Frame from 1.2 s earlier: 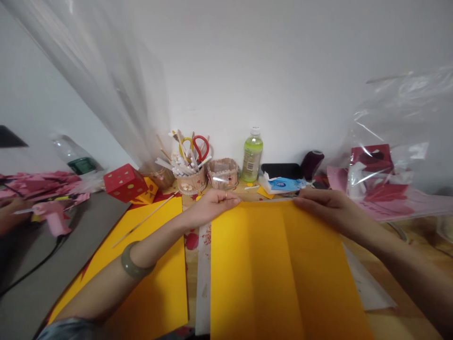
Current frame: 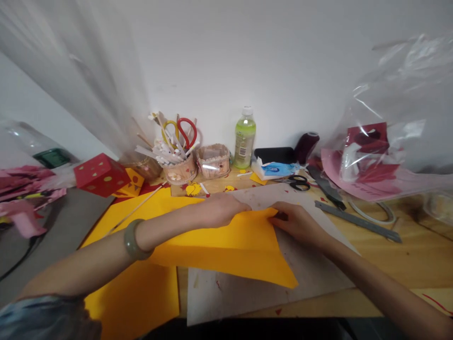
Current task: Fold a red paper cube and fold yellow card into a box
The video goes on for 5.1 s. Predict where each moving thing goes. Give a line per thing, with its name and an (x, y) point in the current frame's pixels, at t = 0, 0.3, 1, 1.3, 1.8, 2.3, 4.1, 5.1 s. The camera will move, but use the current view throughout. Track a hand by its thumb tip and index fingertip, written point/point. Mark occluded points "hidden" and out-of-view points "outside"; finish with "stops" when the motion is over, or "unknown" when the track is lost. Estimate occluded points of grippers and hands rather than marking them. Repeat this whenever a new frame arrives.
creased yellow card: (219, 246) (227, 251) (226, 253) (215, 256) (231, 240) (226, 229) (249, 253) (248, 232)
left hand: (230, 210)/(252, 213) (238, 236)/(249, 230) (238, 239)/(249, 230) (242, 220)/(246, 225) (257, 271)/(252, 251) (223, 246)/(220, 248) (215, 249)/(228, 231) (220, 256)/(225, 223)
right hand: (271, 216)/(266, 218) (275, 230)/(262, 229) (289, 226)/(264, 221) (313, 250)/(291, 235) (289, 257)/(278, 255) (286, 243)/(282, 240) (303, 257)/(298, 238) (349, 227)/(348, 212)

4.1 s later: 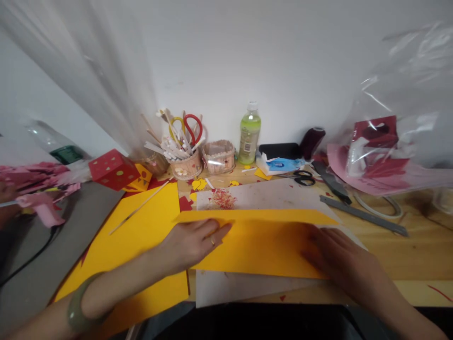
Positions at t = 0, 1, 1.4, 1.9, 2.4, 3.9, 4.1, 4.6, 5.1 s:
creased yellow card: (255, 244) (253, 225) (251, 219) (240, 215) (238, 222) (228, 219) stops
metal ruler: (363, 215) (358, 213) (357, 213) (361, 224) (297, 226) (297, 224) (297, 225) stops
left hand: (222, 239)/(234, 223) (227, 246)/(231, 217) (243, 276)/(258, 235) (259, 268)/(276, 243) (264, 251)/(260, 239) (267, 241)/(271, 237) (267, 243)/(270, 237) (264, 251)/(269, 242) (264, 250)/(268, 243)
right hand: (308, 249)/(303, 231) (356, 221)/(354, 207) (372, 222)/(354, 211) (370, 237)/(357, 222) (319, 241)/(294, 229) (315, 238)/(301, 229) stops

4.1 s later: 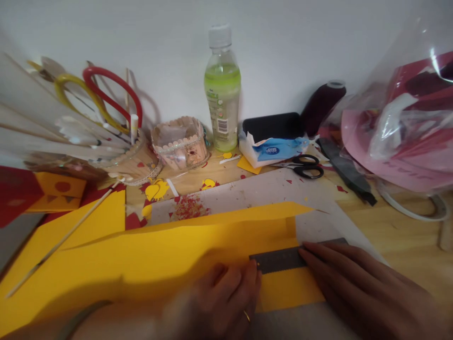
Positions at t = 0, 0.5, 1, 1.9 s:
left hand: (251, 300)/(258, 276) (248, 305)/(256, 281) (247, 302)/(254, 282) (268, 308)/(268, 277)
right hand: (328, 278)/(302, 257) (327, 274)/(303, 257) (326, 276)/(302, 257) (322, 270)/(302, 257)

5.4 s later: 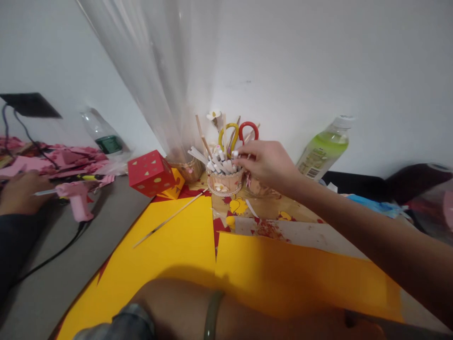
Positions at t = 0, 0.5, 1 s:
white marker pen: (236, 159) (430, 154) outside
small white pen cap: (236, 154) outside outside
right hand: (237, 158)/(237, 161) (435, 113)/(397, 122) outside

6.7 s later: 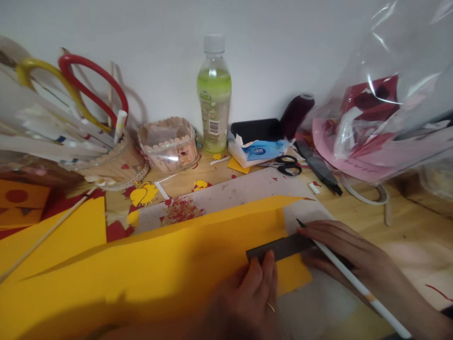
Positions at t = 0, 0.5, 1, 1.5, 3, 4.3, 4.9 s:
creased yellow card: (180, 269) (204, 258) (216, 270) (217, 267) (218, 261) stops
metal ruler: (292, 246) (317, 283) (298, 253) (282, 227) (275, 210) (270, 207) (272, 206)
white marker pen: (354, 281) (394, 318) (364, 282) (341, 252) (322, 230) (308, 220) (310, 221)
left hand: (273, 290)/(276, 268) (229, 226)/(242, 212) (239, 265)/(246, 232) (242, 277)/(240, 220) (234, 214)/(240, 217) (235, 209)/(241, 214) (241, 207)/(251, 210)
right hand: (308, 257)/(298, 235) (345, 296)/(341, 275) unknown

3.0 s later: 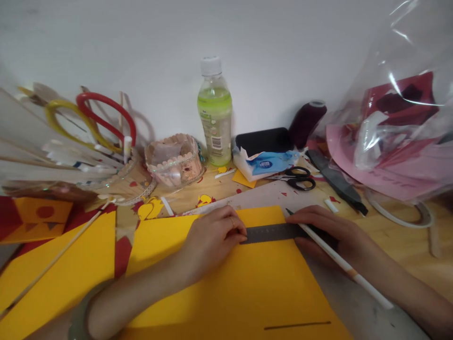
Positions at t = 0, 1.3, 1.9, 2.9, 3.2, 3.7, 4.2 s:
metal ruler: (283, 231) (277, 228) (279, 227) (274, 229) stops
white marker pen: (340, 261) (321, 247) (323, 249) (307, 246) (302, 245) (298, 252) (308, 252)
left hand: (238, 233)/(244, 237) (239, 228)/(245, 234) (245, 227)/(256, 230) (244, 232)/(258, 233) stops
right hand: (296, 237)/(286, 223) (294, 227)/(285, 221) (293, 227)/(283, 221) unknown

